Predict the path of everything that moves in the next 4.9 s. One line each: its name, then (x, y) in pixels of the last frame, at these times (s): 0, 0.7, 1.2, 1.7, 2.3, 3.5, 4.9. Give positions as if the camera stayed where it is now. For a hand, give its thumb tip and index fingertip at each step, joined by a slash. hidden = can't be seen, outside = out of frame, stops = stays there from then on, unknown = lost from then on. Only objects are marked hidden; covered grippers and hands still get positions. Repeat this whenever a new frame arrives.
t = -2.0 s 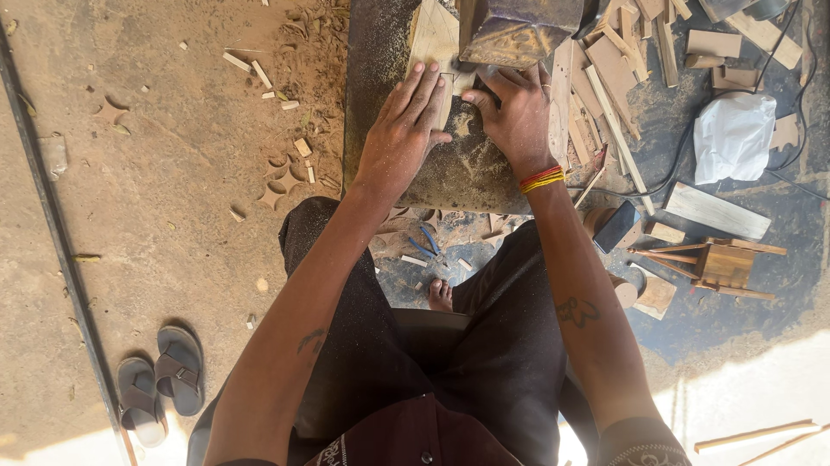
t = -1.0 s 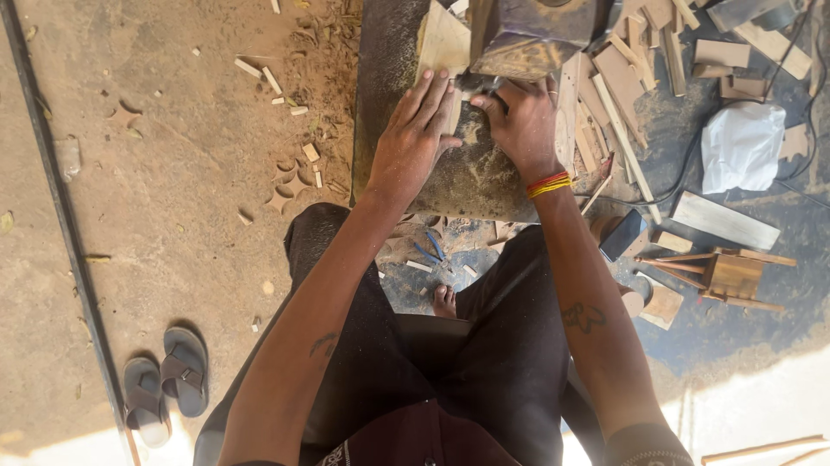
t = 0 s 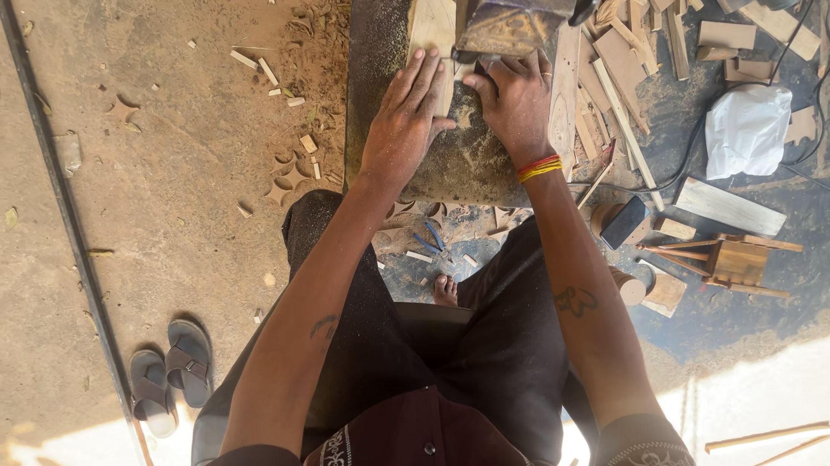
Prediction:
pale notched wooden board: (436, 41) (419, 37) (400, 58) (397, 57) (419, 99) (418, 89) (418, 91)
small curved wood offcut: hidden (432, 78) (552, 175) hidden hidden hidden hidden
left hand: (454, 132)/(442, 66) (402, 101)/(404, 42) (391, 101)/(388, 50) (386, 90)/(386, 54) (439, 141)/(414, 86) (423, 114)/(404, 48) (424, 113)/(407, 47)
right hand: (463, 78)/(479, 67) (421, 105)/(454, 101) (563, 197)/(566, 201) (578, 267)/(567, 253) (455, 147)/(472, 131) (441, 145)/(434, 103) (440, 144)/(432, 104)

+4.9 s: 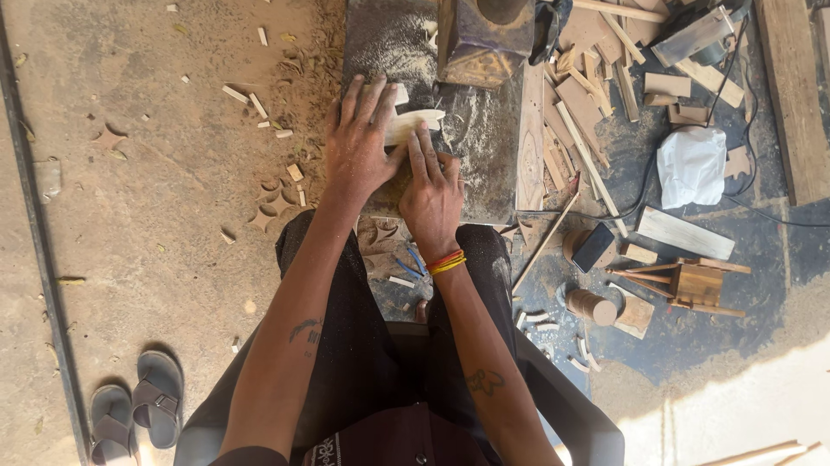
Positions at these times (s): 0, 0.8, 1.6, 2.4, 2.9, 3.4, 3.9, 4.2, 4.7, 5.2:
left hand: (406, 143)/(391, 85) (402, 142)/(393, 83) (405, 144)/(395, 84) (413, 139)/(404, 82) (406, 142)/(394, 83) (404, 144)/(402, 87) (399, 145)/(410, 101) (403, 148)/(419, 108) stops

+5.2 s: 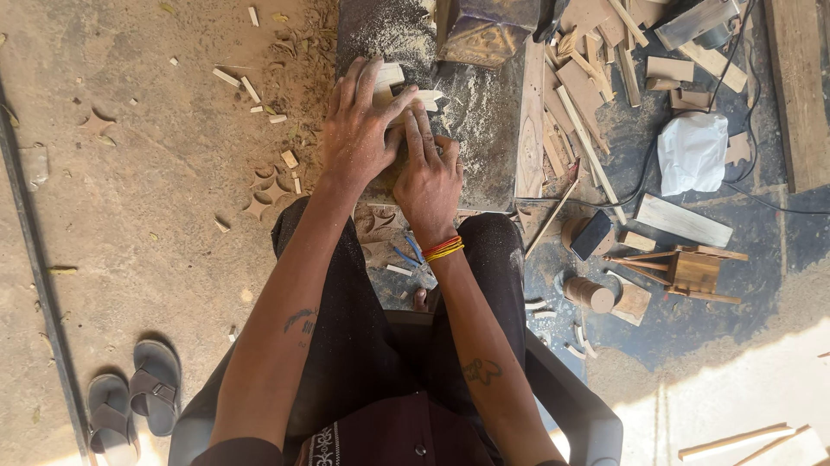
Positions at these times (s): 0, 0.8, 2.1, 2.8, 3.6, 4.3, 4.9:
left hand: (398, 128)/(414, 89) (400, 122)/(414, 86) (403, 121)/(414, 81) (404, 118)/(416, 81) (407, 117)/(417, 79) (408, 113)/(417, 77) (407, 110)/(416, 71)

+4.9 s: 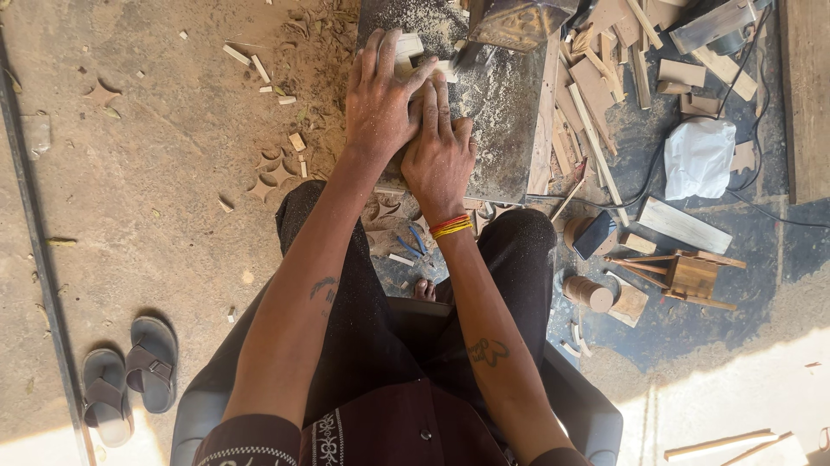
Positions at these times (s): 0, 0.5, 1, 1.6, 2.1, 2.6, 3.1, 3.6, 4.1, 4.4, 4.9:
pale notched wooden board: (415, 69) (414, 62) (410, 73) (413, 73) (415, 72) (414, 68) (431, 137) (438, 131) (443, 132) stops
left hand: (422, 97)/(434, 59) (419, 90)/(430, 53) (415, 102)/(428, 69) (420, 104)/(432, 70) (426, 100)/(436, 66) (421, 94)/(433, 59) (443, 174)/(425, 118) (447, 182)/(432, 120) (453, 186)/(436, 108) stops
right hand: (425, 128)/(432, 82) (430, 126)/(430, 76) (430, 129)/(427, 96) (431, 128)/(429, 94) (432, 125)/(430, 93) (429, 125)/(430, 92) (462, 140)/(451, 116) (460, 133)/(457, 109) (469, 130)/(462, 106) stops

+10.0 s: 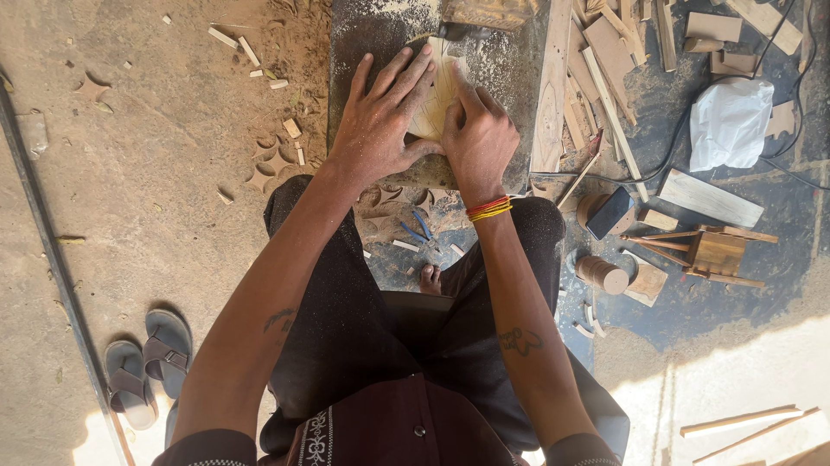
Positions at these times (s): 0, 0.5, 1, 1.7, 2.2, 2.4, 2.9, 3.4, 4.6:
pale notched wooden board: (433, 93) (431, 91) (429, 91) (428, 84) (430, 87) (436, 87) (435, 82) (434, 77) (433, 72)
left hand: (438, 156)/(429, 71) (433, 154)/(428, 65) (429, 153)/(430, 62) (424, 147)/(430, 57) (427, 139)/(429, 50) (429, 125)/(428, 60) (429, 136)/(421, 64) (426, 129)/(422, 59) (426, 122)/(423, 48)
right hand: (462, 100)/(458, 66) (461, 97)/(458, 65) (459, 98)/(456, 62) (456, 93)/(458, 60) (446, 125)/(452, 85) (431, 151)/(449, 84) (425, 154)/(446, 84) (423, 148)/(446, 80) (424, 138)/(448, 80)

